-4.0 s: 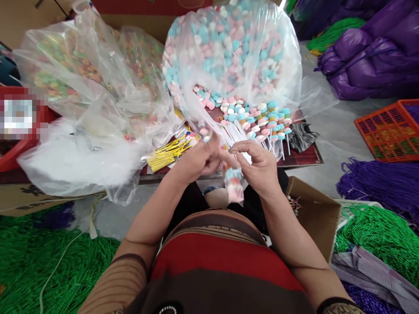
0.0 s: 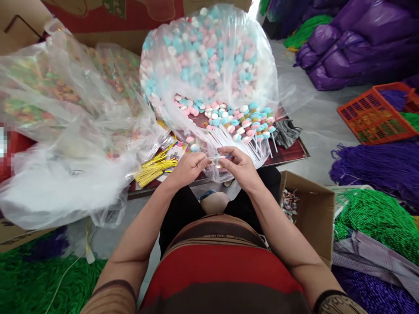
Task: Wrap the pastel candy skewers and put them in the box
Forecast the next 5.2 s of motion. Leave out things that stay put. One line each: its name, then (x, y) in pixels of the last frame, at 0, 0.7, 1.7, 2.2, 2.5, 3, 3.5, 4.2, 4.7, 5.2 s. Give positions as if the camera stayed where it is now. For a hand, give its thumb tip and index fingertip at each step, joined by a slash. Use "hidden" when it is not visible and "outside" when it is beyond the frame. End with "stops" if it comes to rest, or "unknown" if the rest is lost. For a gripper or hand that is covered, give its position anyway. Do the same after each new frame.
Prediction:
clear printed candy wrapper: (217, 162) (214, 154) (202, 146) (202, 152) (210, 158) (217, 156) (221, 159) (221, 163) (225, 170) (208, 156)
blue and orange candy skewer: hidden (259, 126) (258, 127) (264, 127) (246, 152) (263, 125) (245, 114) (246, 119) (222, 136) (232, 148)
left hand: (215, 158)/(201, 168) (205, 155)/(204, 161) (193, 148)/(195, 156) (190, 153)/(196, 158) (197, 156)/(202, 160) (205, 156)/(208, 158) (206, 158)/(204, 159) (209, 159)/(206, 161) (216, 167)/(214, 168) (196, 152)/(196, 155)
right hand: (219, 157)/(220, 159) (251, 136)/(250, 137) (257, 136)/(255, 140) (274, 146)/(271, 145) (272, 157)/(268, 157) (267, 156)/(267, 156) (231, 146)/(230, 149) (231, 156)/(229, 154) (225, 172)/(223, 167) unknown

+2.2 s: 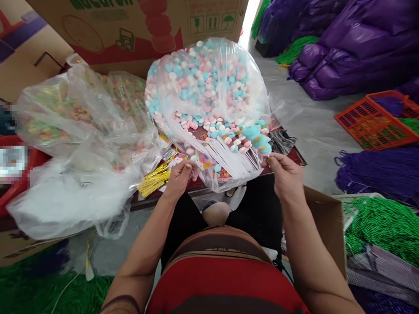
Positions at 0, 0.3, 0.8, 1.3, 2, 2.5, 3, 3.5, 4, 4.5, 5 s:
clear printed candy wrapper: (200, 163) (207, 168) (213, 167) (216, 170) (217, 173) (221, 179) (206, 167) (204, 168) (210, 169) stops
blue and orange candy skewer: (257, 139) (241, 162) (254, 137) (236, 129) (238, 133) (217, 148) (228, 159) (239, 170) (241, 165) (243, 168) (245, 168)
left hand: (189, 164)/(194, 169) (195, 167)/(200, 171) (203, 167)/(206, 169) (204, 168)/(203, 170) (206, 170)/(204, 171) (213, 177)/(212, 178) (194, 164)/(195, 166) (194, 165)/(195, 167) (201, 168)/(200, 170) stops
right hand: (267, 156)/(265, 155) (266, 167)/(262, 166) (260, 166)/(261, 166) (226, 157)/(226, 160) (226, 167)/(225, 165) (221, 182)/(220, 177) unknown

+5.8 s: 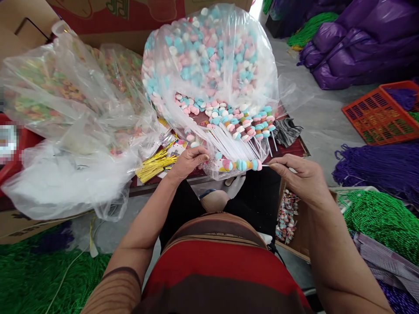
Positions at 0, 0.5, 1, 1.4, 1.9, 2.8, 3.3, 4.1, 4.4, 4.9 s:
clear printed candy wrapper: (216, 161) (213, 146) (205, 119) (199, 126) (202, 139) (203, 142) (202, 143) (202, 137) (202, 138) (206, 138)
blue and orange candy skewer: (241, 165) (235, 155) (227, 141) (218, 146) (214, 153) (215, 151) (215, 156) (208, 143) (207, 144) (208, 141)
left hand: (211, 157)/(207, 160) (179, 141)/(215, 143) (229, 141)/(227, 143) (225, 133)/(227, 139) (206, 150)/(215, 119) (190, 118)/(200, 122) (205, 124)/(209, 139) (223, 138)/(219, 150) (205, 153)/(218, 136) (219, 145)/(226, 144)
right hand: (270, 163)/(268, 166) (260, 164)/(258, 164) (245, 160)/(242, 159) (234, 160)/(228, 162) (233, 165)/(220, 168) (236, 169)/(233, 169) (236, 168)/(231, 181) (227, 175)/(222, 175) (227, 176)/(221, 176) (229, 169)/(223, 179)

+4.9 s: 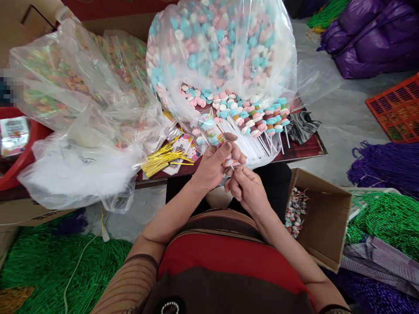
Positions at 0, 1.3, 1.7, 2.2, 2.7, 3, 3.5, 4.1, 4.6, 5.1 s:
clear printed candy wrapper: (213, 133) (235, 109) (250, 117) (254, 126) (252, 125) (251, 128) (244, 140) (230, 132) (245, 132) (249, 133)
blue and orange candy skewer: (215, 137) (235, 112) (250, 118) (253, 127) (251, 128) (250, 129) (244, 140) (230, 132) (245, 132) (249, 133)
left hand: (227, 142)/(234, 140) (238, 143)/(237, 145) (245, 152)/(239, 157) (246, 150)/(239, 155) (240, 148)/(235, 148) (241, 150)/(233, 150) (238, 161)/(231, 166) (233, 157)/(231, 157) (238, 155)/(233, 164) (241, 154)/(238, 146)
right hand: (236, 168)/(229, 177) (250, 159)/(245, 160) (251, 147)/(243, 146) (248, 152)/(241, 153) (244, 155)/(243, 147) (245, 152)/(240, 153) (242, 162)/(240, 163) (232, 163)/(232, 158) (241, 159)/(239, 159) (242, 161)/(236, 162)

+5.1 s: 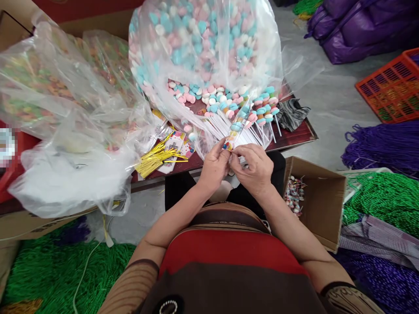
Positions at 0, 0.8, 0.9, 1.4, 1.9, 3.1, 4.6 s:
clear printed candy wrapper: (238, 124) (231, 125) (232, 125) (222, 110) (232, 122) (212, 131) (214, 126)
blue and orange candy skewer: (238, 124) (231, 125) (232, 125) (222, 110) (232, 122) (212, 131) (214, 126)
left hand: (233, 145)/(230, 138) (230, 153)/(231, 136) (230, 152)/(229, 135) (223, 134)/(228, 135) (226, 141)/(222, 142) (213, 119)/(216, 112) (229, 137)/(233, 126)
right hand: (235, 153)/(229, 153) (234, 149)/(228, 147) (233, 150)/(226, 150) (226, 154)/(225, 149) (220, 156)/(224, 159) (233, 150)/(234, 143) (228, 155)/(225, 165)

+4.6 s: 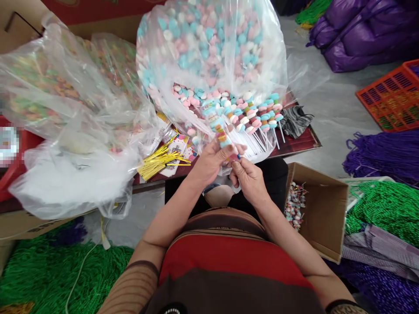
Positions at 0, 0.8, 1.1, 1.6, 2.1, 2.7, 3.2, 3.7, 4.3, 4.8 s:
clear printed candy wrapper: (219, 131) (257, 162) (262, 149) (269, 146) (159, 128) (133, 142) (135, 142) (182, 132) (199, 127) (212, 133)
blue and orange candy skewer: (219, 131) (257, 162) (262, 149) (269, 146) (159, 128) (133, 142) (135, 142) (182, 132) (199, 127) (212, 133)
gold twist tie: hidden hidden hidden hidden hidden hidden (187, 146) (181, 151) (196, 152) (205, 156)
left hand: (235, 143)/(238, 132) (255, 187)/(248, 196) (256, 166)/(251, 172) (250, 170)/(253, 179) (165, 151)/(177, 159) (143, 152)/(151, 162) (144, 153)/(153, 162) (184, 149)/(184, 157) (190, 144)/(197, 159) (203, 152)/(206, 168)
right hand: (233, 161)/(229, 170) (290, 162)/(254, 139) (253, 141)/(252, 140) (264, 153)/(262, 148) (200, 145)/(197, 135) (187, 158)/(190, 160) (192, 147)/(192, 152) (188, 153)/(189, 157) (197, 150)/(204, 158) (204, 154)/(203, 157)

